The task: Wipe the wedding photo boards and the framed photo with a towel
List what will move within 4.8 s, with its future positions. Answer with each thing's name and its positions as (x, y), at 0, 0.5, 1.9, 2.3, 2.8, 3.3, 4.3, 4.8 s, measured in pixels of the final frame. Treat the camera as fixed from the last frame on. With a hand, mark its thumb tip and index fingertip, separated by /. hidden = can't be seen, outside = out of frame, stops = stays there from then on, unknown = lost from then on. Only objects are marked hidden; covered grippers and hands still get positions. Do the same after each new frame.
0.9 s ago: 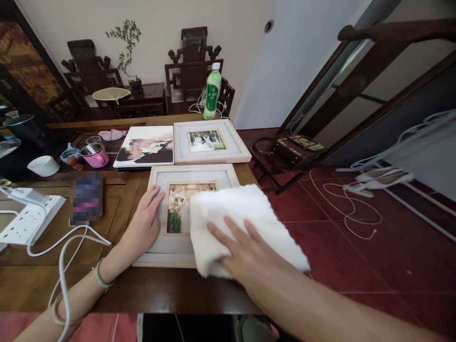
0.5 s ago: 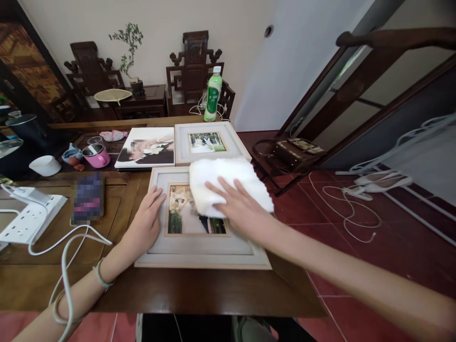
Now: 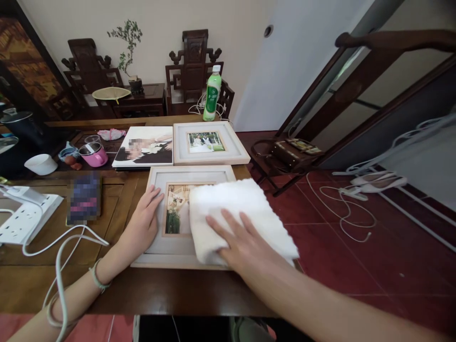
white fluffy towel: (237, 220) (226, 173) (233, 197) (237, 246) (226, 177) (231, 240) (232, 211) (178, 167)
right hand: (222, 250)/(217, 252) (237, 198)/(211, 200) (225, 221)/(213, 223) (227, 279)/(221, 285) (235, 198)/(211, 199) (218, 273)/(208, 275) (233, 236)/(207, 233) (181, 186)/(169, 189)

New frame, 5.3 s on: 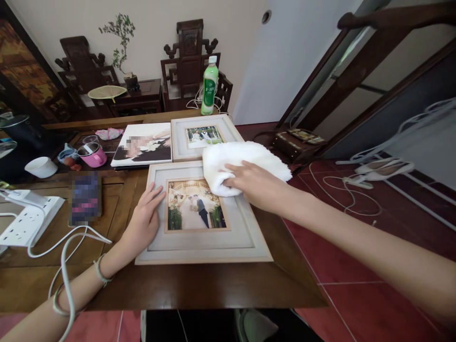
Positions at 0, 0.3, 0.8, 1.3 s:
white fluffy towel: (242, 166) (269, 218) (238, 177) (245, 221)
right hand: (245, 184)/(226, 191) (245, 246)/(236, 251) (245, 201)/(217, 196) (222, 252)/(218, 250)

